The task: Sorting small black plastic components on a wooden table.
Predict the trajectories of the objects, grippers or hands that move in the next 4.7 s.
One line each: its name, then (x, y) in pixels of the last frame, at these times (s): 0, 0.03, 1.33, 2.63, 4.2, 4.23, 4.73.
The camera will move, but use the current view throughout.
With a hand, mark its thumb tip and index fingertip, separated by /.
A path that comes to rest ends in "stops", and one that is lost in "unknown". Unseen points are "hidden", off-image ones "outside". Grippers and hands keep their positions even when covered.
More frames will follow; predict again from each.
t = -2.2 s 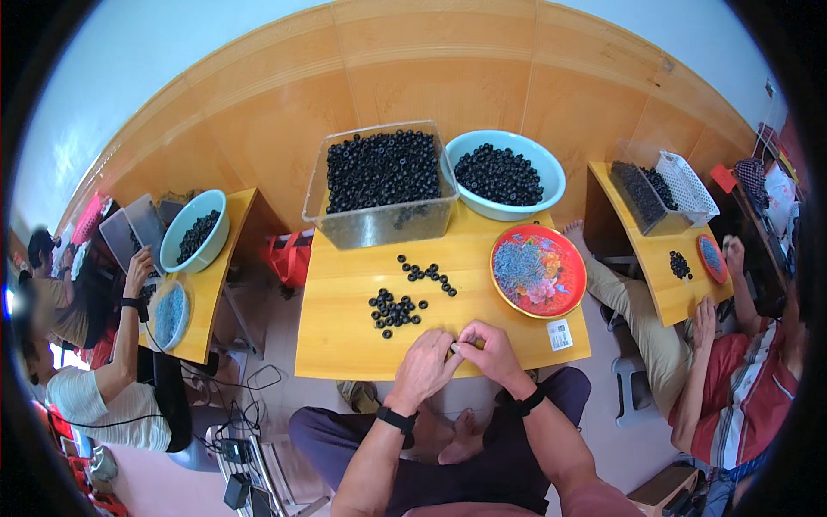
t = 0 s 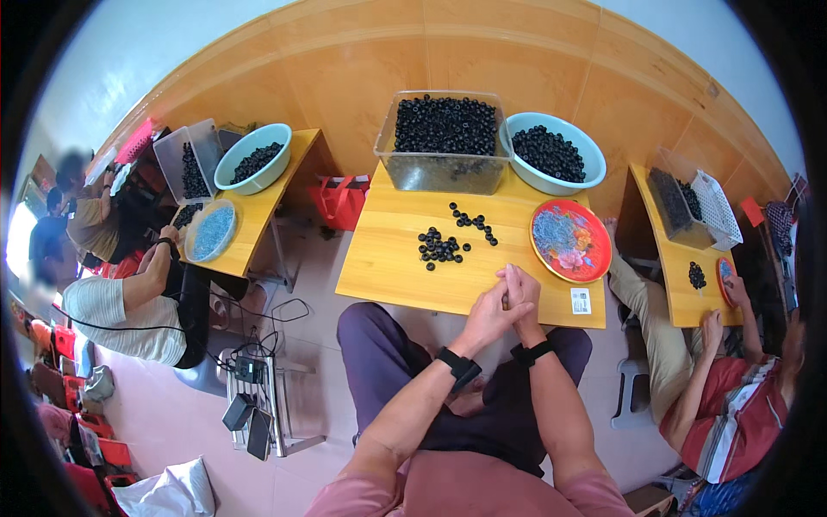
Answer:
left hand: (530, 301)/(516, 286) (531, 303)/(517, 287) (513, 280)/(509, 291) (510, 310)/(508, 294) (510, 287)/(513, 294) (509, 286)/(511, 296) (442, 282)/(421, 231)
right hand: (507, 267)/(502, 273) (510, 266)/(503, 275) (505, 264)/(503, 279) (490, 274)/(496, 288) (502, 269)/(502, 280) (503, 269)/(502, 279) (513, 256)/(517, 220)

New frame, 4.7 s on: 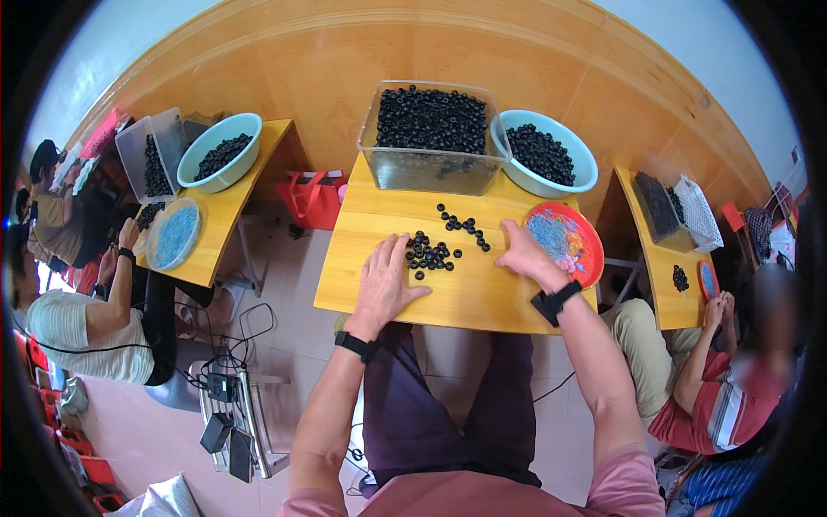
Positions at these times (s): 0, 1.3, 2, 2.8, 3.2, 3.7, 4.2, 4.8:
pile of small black plastic wheels: (428, 255) (428, 255) (428, 255) (428, 255) (438, 244) (438, 228) (431, 236) (432, 238)
handful of black plastic wheels: hidden hidden (435, 156) (481, 117) (483, 232) (470, 255) hidden hidden
left hand: (427, 290)/(405, 236) (445, 278)/(411, 230) unknown
right hand: (500, 261)/(504, 223) (440, 142)/(434, 118) (441, 178)/(432, 158) (478, 141)/(477, 135) (484, 243)/(477, 240) (474, 261)/(469, 258) (445, 260)/(443, 255) (444, 263)/(446, 259)

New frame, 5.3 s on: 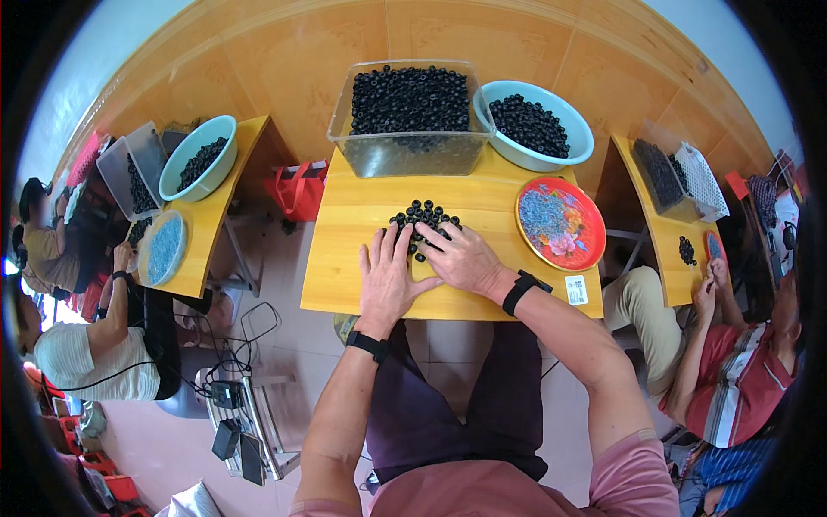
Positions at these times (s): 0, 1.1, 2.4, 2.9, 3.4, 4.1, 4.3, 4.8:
small black plastic wheel: hidden hidden hidden hidden hidden (395, 260) (407, 265) (436, 279)
black wheel with metal axle: hidden (487, 263) (487, 263) (484, 261) (487, 263) (490, 268) (482, 277) (484, 280)
left hand: (440, 279)/(408, 226) (433, 283)/(399, 224) (392, 250)/(381, 226) (406, 252)/(389, 225) (404, 261)/(392, 237) (400, 266)/(397, 249) (448, 300)/(451, 281) (456, 297)/(456, 285)
right hand: (433, 258)/(429, 244) (496, 275)/(501, 244) (473, 262)/(480, 249) (485, 267)/(494, 252) (487, 268)/(497, 260) (470, 277)/(483, 275) (465, 286)/(476, 281) (461, 289)/(468, 285)

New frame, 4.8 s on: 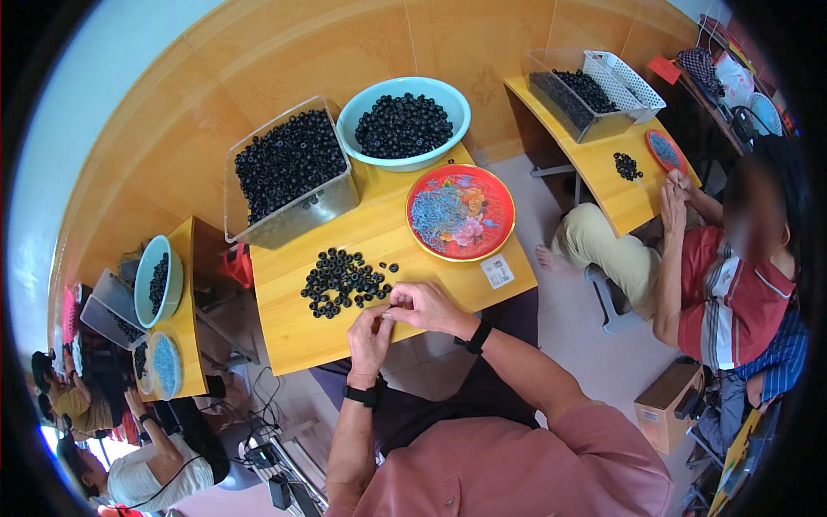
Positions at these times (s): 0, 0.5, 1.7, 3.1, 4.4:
small black plastic wheel: (366, 310) (395, 311) (394, 305) (387, 304) (394, 300)
right hand: (390, 311)/(397, 304) (404, 305)/(405, 303) (414, 291)/(415, 289) (399, 309)/(403, 300) (400, 300)/(401, 292)

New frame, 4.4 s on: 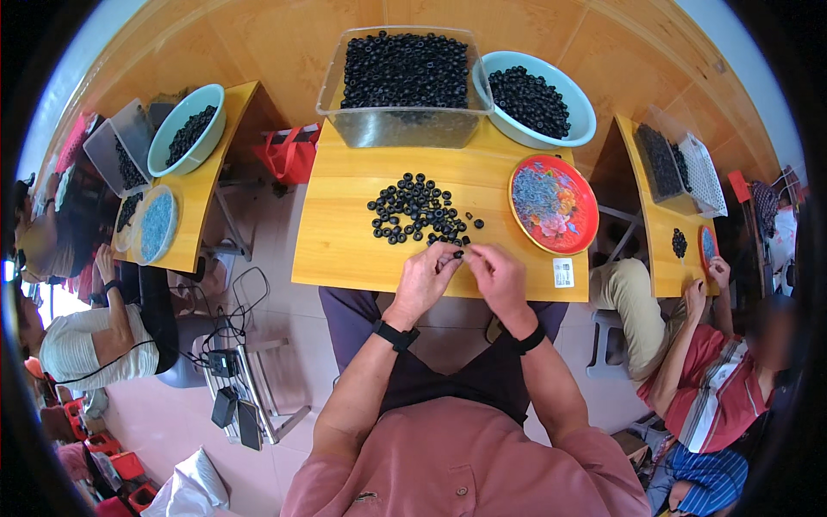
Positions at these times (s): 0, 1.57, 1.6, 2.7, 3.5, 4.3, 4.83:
left hand: (458, 260)/(455, 249) (455, 261)/(454, 250) (455, 261)/(454, 250) (456, 260)/(449, 254) (459, 270)/(455, 250) (462, 276)/(452, 268) (467, 276)/(455, 268)
right hand: (468, 257)/(472, 250) (472, 257)/(471, 250) (471, 258)/(471, 250) (465, 251)/(461, 247) (459, 260)/(463, 257) (459, 268)/(465, 267) (463, 268)/(468, 268)

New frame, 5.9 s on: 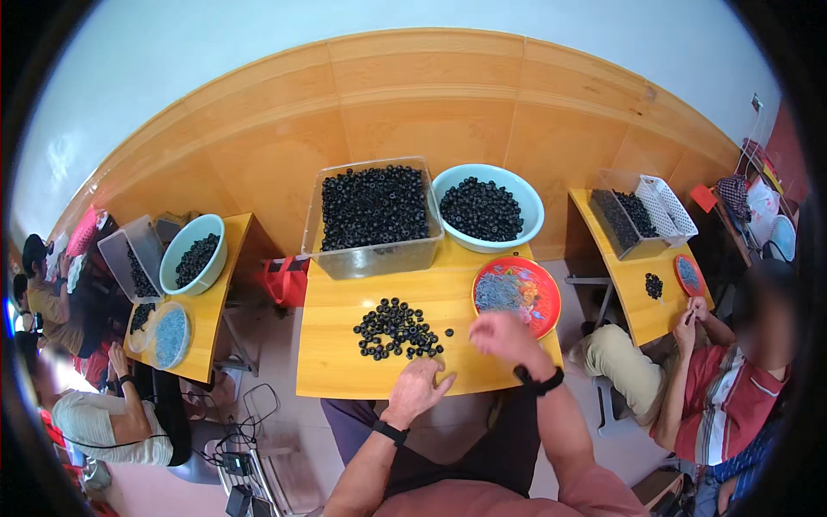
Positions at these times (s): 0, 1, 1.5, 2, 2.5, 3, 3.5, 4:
small black plastic wheel: (448, 332) (448, 332) (450, 332) (440, 358) hidden hidden hidden hidden
left hand: (452, 376)/(439, 369) (452, 364)/(445, 360) (432, 362)/(428, 356) (436, 367)/(430, 358) (434, 369)/(430, 360) (436, 372)/(432, 362) stops
right hand: (475, 340)/(473, 333) (463, 451)/(450, 438) (454, 337)/(454, 330) (439, 361)/(439, 358) (446, 365)/(444, 363) (444, 367)/(444, 364) (443, 365)/(443, 360) (438, 368)/(437, 364)

